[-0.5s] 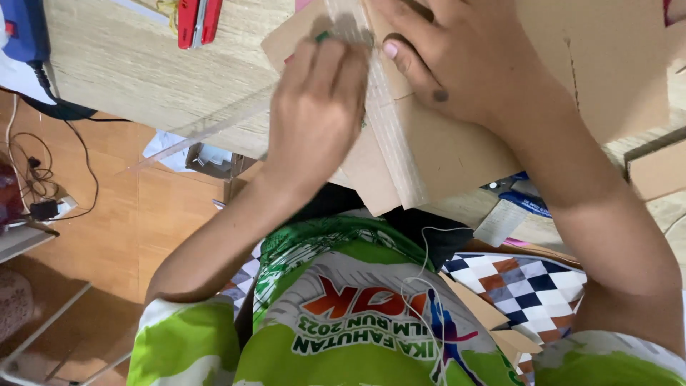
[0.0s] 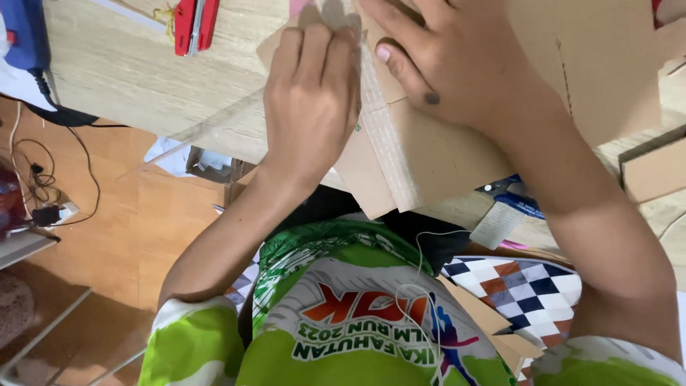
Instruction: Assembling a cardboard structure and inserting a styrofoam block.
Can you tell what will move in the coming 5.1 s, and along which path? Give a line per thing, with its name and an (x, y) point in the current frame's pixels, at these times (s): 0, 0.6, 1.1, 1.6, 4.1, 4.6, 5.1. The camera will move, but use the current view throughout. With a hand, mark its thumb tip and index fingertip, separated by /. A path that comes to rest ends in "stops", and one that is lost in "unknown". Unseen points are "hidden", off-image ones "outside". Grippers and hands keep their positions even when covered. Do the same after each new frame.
clear plastic ruler: (240, 109) (262, 125) (247, 111) (240, 87) hidden hidden (229, 95)
left hand: (348, 40)/(344, 44) (361, 64)/(363, 60) (361, 46)/(355, 51) (341, 26)/(339, 20) unknown

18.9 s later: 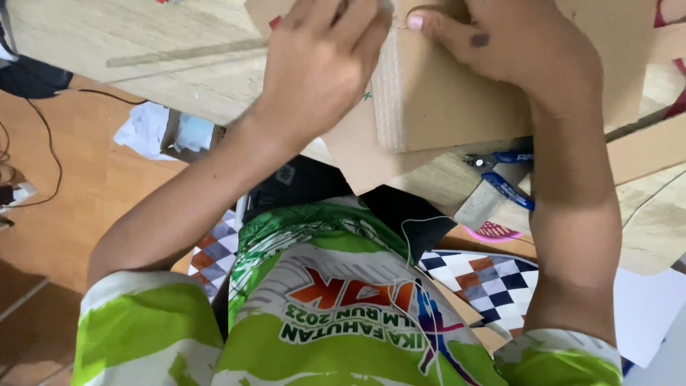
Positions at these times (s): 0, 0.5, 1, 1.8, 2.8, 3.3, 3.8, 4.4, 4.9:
clear plastic ruler: (241, 60) (237, 55) (229, 71) (230, 67) hidden hidden hidden (183, 54) (178, 73)
large cardboard sheet with taped edge: hidden hidden (509, 47) (491, 71) (481, 69) (480, 51) (478, 55) (473, 62) (473, 67)
left hand: (366, 11)/(372, 18) (365, 12)/(367, 22) (357, 45)/(370, 36) (348, 15)/(347, 20) unknown

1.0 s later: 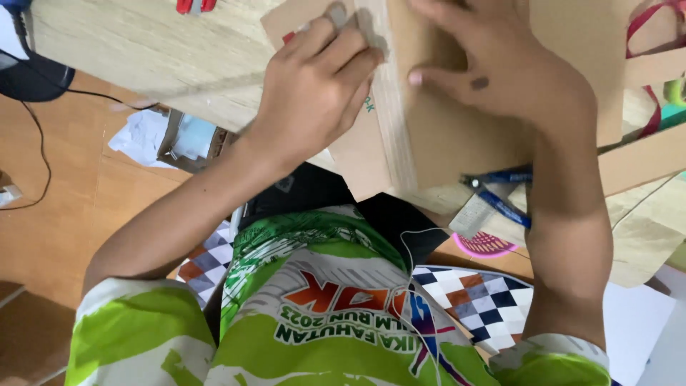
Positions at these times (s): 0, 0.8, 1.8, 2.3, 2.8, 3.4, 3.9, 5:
clear plastic ruler: (247, 79) (248, 76) hidden hidden hidden (205, 63) (200, 79) (208, 93)
large cardboard sheet with taped edge: (504, 70) (487, 90) (478, 88) (477, 72) (476, 75) (471, 82) (471, 86) (484, 91)
left hand: (366, 62)/(378, 54) (360, 35)/(358, 40) unknown
right hand: (410, 71)/outside (391, 103)/(388, 12) (388, 99)/(386, 11) (387, 102)/(387, 15) (387, 106)/(384, 21) (387, 101)/(384, 13) stops

